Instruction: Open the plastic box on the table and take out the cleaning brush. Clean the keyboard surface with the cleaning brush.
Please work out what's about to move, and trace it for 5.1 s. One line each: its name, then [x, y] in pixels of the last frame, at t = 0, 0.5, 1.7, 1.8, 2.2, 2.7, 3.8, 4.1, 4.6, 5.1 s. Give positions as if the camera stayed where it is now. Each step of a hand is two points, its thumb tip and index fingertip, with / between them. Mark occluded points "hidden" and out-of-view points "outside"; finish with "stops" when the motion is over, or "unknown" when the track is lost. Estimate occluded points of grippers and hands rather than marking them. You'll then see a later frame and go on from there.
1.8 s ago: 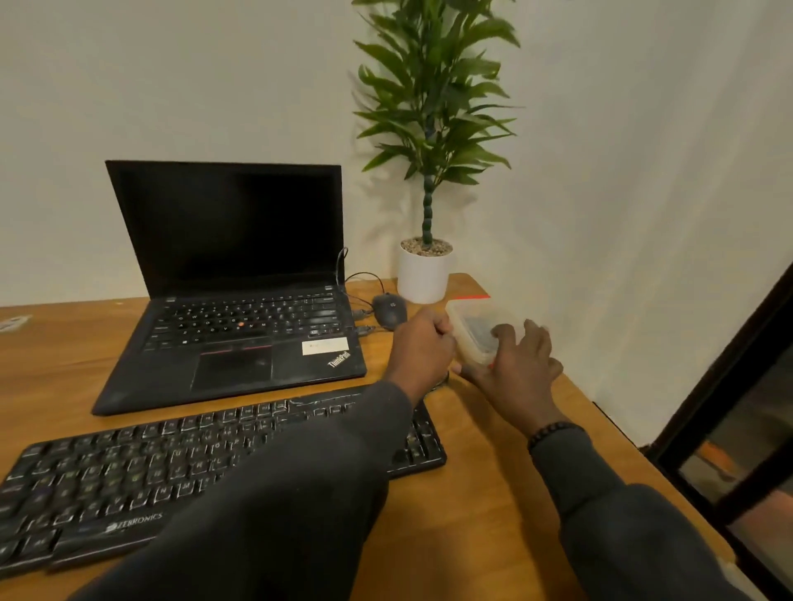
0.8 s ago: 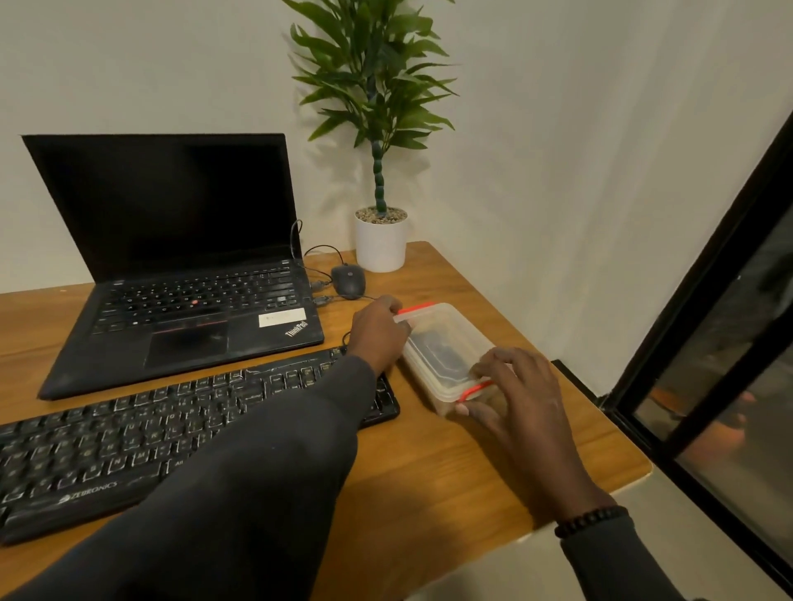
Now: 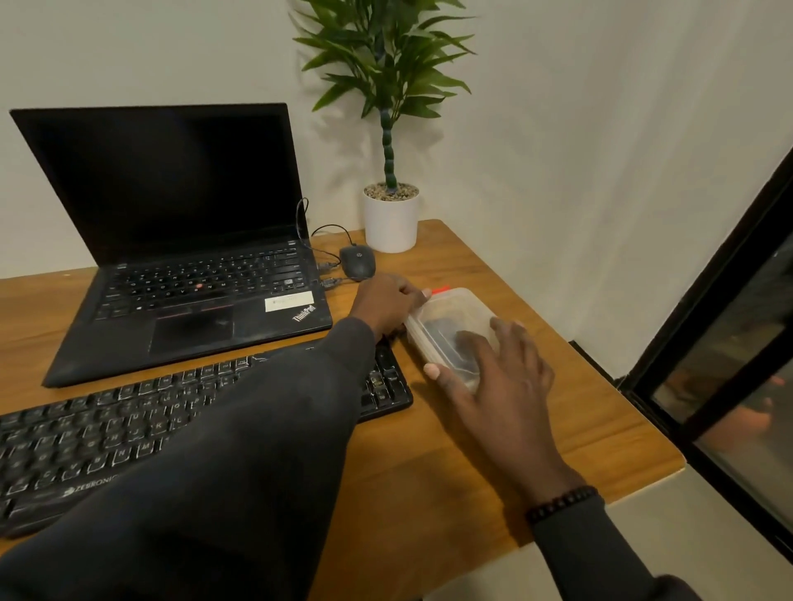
translucent plastic box with red latches: [450, 352] [447, 350] [460, 363] [462, 363] [453, 366] [450, 369] [422, 377] stops
translucent plastic lid: [457, 332] [455, 335] [524, 340] [522, 340] [531, 339] stops
black cleaning brush: [451, 344] [451, 344] [451, 344] [451, 344] [451, 344] [443, 348] [442, 296] [435, 300] [418, 280] [373, 309]
black external keyboard: [186, 424] [186, 424] [186, 424] [186, 424] [186, 424] [186, 424] [186, 424] [186, 424] [189, 423] [148, 439]
left hand: [428, 288]/[418, 302] [404, 286]/[407, 285] [422, 332]/[408, 312] [420, 331]/[408, 313] [420, 337]/[405, 328] [420, 340]/[411, 333] [412, 294]/[415, 291] [384, 309]/[386, 299] [310, 461]/[311, 335] [258, 478]/[272, 346]
right hand: [433, 364]/[459, 331] [426, 371]/[458, 338] [554, 338]/[556, 332] [553, 339]/[557, 334] [466, 316]/[468, 320] [431, 338]/[449, 326] [423, 312]/[425, 285] [418, 306]/[408, 296] [401, 280]/[402, 273] [356, 318]/[363, 306]

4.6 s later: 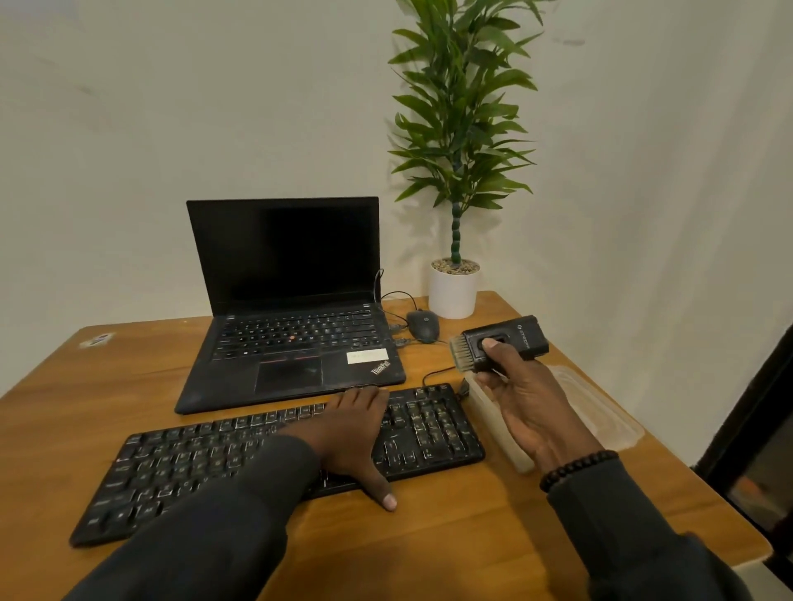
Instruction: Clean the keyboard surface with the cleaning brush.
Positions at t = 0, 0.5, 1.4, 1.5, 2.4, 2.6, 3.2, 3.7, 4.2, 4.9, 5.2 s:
black cleaning brush: [499, 343] [457, 366] [458, 418] [465, 420] [444, 393] [432, 378] [437, 372] [445, 426] [428, 404] [428, 387] [424, 418]
black external keyboard: [285, 456] [253, 465] stops
left hand: [393, 501]/[391, 386] [353, 509]/[358, 393] [366, 499]/[364, 395] stops
right hand: [484, 343]/[480, 337] [440, 373]/[445, 363] [436, 444]/[445, 414] [441, 440]/[452, 412] [425, 414]/[434, 392] [416, 399]/[427, 376] [419, 389]/[429, 369] [424, 449]/[431, 415] [408, 427]/[419, 408] [414, 412]/[422, 391] [423, 441]/[422, 416]

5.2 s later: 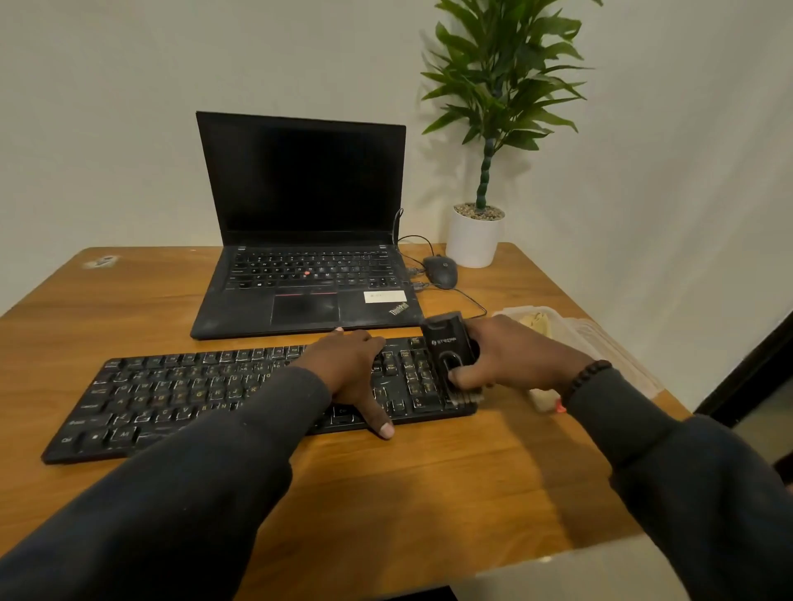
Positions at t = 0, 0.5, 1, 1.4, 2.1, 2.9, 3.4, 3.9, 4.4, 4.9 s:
black cleaning brush: [451, 357] [452, 342] [449, 318] [429, 320] [437, 351] [447, 366] [438, 365] [428, 365] [432, 353] [449, 356]
right hand: [448, 379]/[447, 356] [446, 364]/[446, 338] [433, 335]/[441, 314] [413, 340]/[425, 317] [432, 371]/[426, 345] [437, 387]/[435, 355] [422, 385]/[427, 354] [413, 392]/[419, 363] [415, 380]/[423, 347] [434, 383]/[432, 351]

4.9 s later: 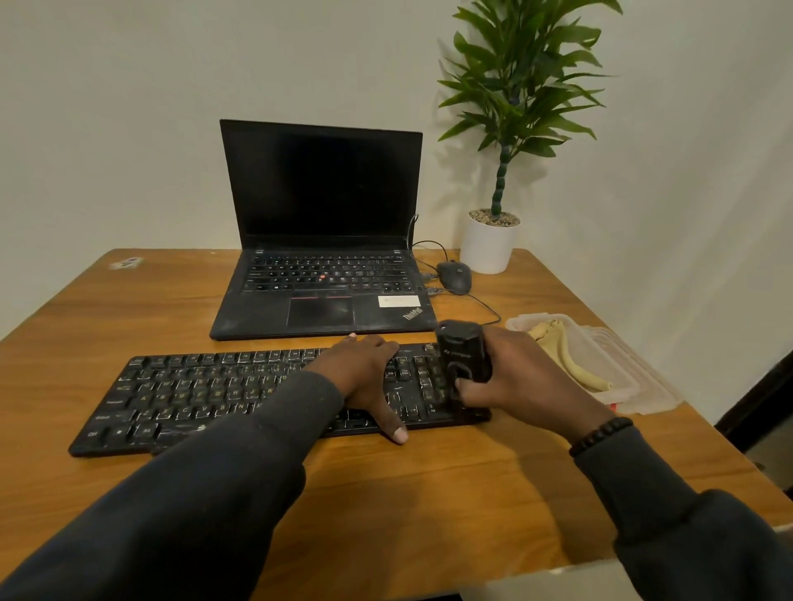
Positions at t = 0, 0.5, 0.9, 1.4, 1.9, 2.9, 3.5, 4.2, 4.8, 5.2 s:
black cleaning brush: [463, 362] [447, 365] [443, 345] [440, 346] [439, 350] [444, 335] [440, 326] [431, 317] [452, 324] [446, 342]
right hand: [448, 388]/[447, 356] [432, 387]/[436, 358] [425, 367]/[433, 342] [423, 367]/[432, 339] [423, 370]/[430, 342] [424, 352]/[435, 325] [421, 341]/[430, 322] [414, 333]/[423, 317] [434, 338]/[443, 316] [434, 358]/[436, 333]

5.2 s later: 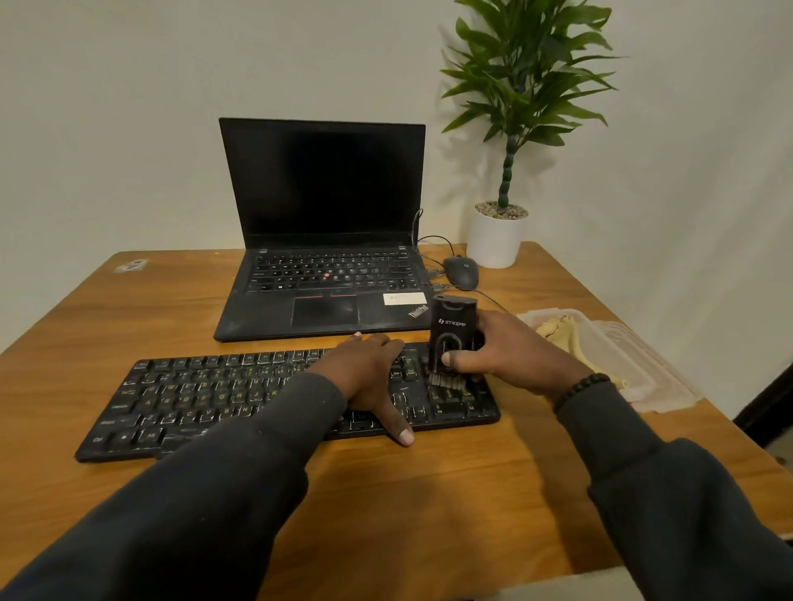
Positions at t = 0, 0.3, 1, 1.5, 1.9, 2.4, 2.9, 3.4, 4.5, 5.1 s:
black cleaning brush: [452, 341] [465, 352] [473, 372] [429, 393] [422, 395] [434, 365] [420, 386] [414, 365] [395, 365] [409, 351]
left hand: [404, 440]/[404, 338] [405, 439]/[403, 337] [400, 449]/[399, 337] [364, 446]/[360, 350] stops
right hand: [440, 357]/[442, 332] [450, 377]/[452, 350] [449, 384]/[465, 356] [408, 420]/[416, 389] [408, 428]/[405, 385] [422, 395]/[422, 365] [404, 415]/[406, 376] [395, 386]/[404, 360] [379, 380]/[385, 351] [393, 374]/[399, 341]

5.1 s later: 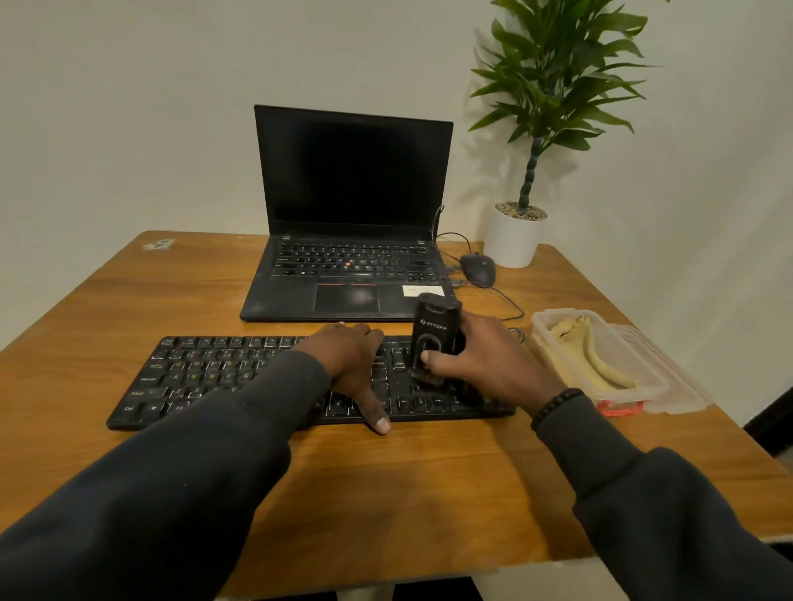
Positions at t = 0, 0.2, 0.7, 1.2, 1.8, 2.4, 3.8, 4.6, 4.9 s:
black cleaning brush: [434, 338] [434, 345] [434, 344] [453, 365] [422, 353] [432, 354] [485, 368] [435, 371] [430, 373]
black external keyboard: [315, 380] [315, 381] [314, 380] [313, 380] [315, 381] [315, 380] [351, 393] stops
left hand: [381, 428]/[381, 336] [382, 427]/[381, 335] [382, 427]/[380, 336] [380, 428]/[379, 334] [380, 427]/[380, 337] [382, 428]/[381, 335] [372, 447]/[369, 338] [372, 447]/[368, 344] [371, 449]/[367, 346]
right hand: [417, 359]/[424, 329] [416, 363]/[424, 330] [415, 363]/[423, 331] [432, 388]/[443, 353] [399, 375]/[411, 353] [414, 376]/[423, 348] [464, 381]/[479, 357] [418, 387]/[429, 365] [410, 395]/[421, 366]

